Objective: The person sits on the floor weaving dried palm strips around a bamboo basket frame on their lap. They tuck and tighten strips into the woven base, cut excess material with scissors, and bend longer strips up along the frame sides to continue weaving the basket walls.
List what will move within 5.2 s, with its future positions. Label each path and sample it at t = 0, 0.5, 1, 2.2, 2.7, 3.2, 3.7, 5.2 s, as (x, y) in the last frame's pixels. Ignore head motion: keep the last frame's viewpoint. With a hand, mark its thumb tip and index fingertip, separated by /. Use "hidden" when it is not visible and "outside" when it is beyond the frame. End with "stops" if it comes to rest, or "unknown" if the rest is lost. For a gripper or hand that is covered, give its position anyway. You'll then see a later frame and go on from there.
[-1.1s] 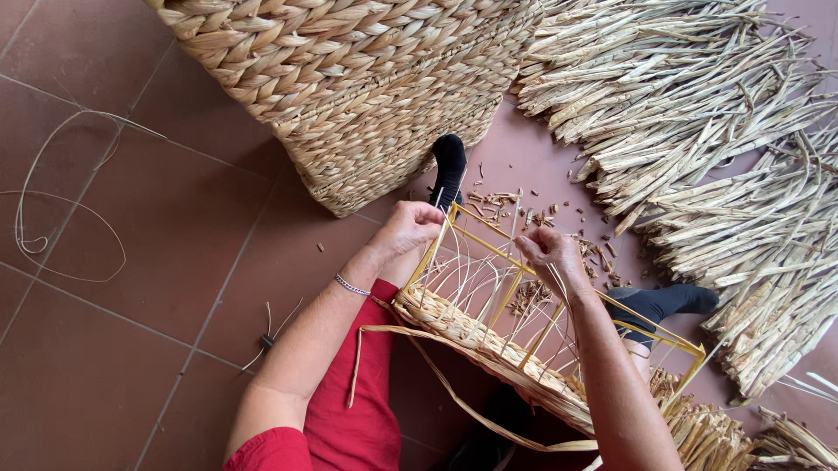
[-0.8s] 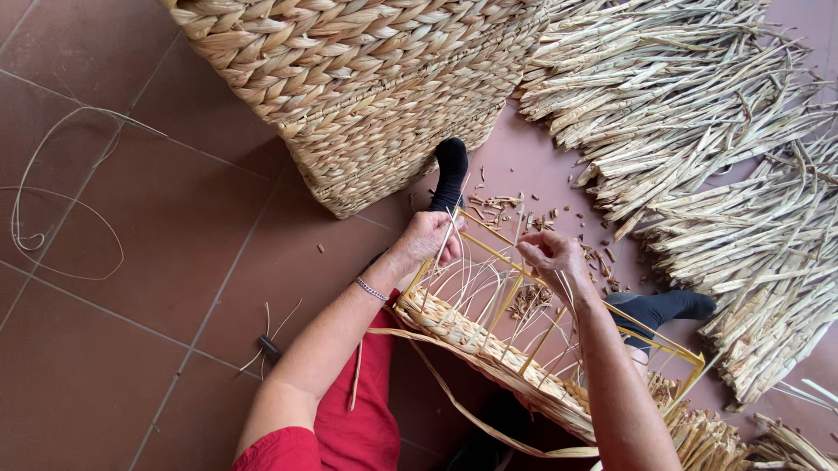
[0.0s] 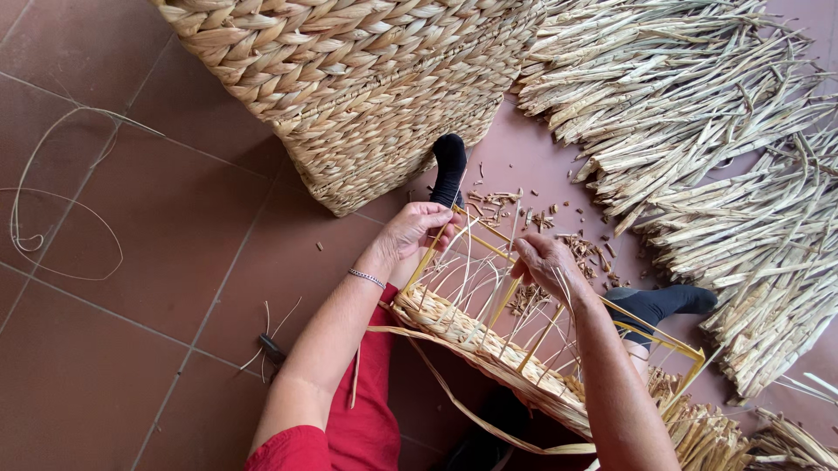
partly woven basket with yellow frame: (524, 327) (521, 329) (518, 328) (510, 354) (511, 354) (513, 359) (513, 352) (499, 346)
left hand: (456, 207)/(465, 218) (447, 250)/(444, 263) (418, 279)/(415, 271) (513, 425)/(515, 419) (522, 453)/(528, 431) (517, 449)/(512, 439) (565, 434)/(570, 423) (496, 391)/(496, 386)
right hand: (517, 241)/(513, 255) (516, 244)/(513, 250) (516, 243)/(515, 247) (606, 430)/(607, 426) (605, 426)/(638, 421) (591, 446)/(588, 425) (590, 433)/(592, 426) (583, 433)/(597, 422)

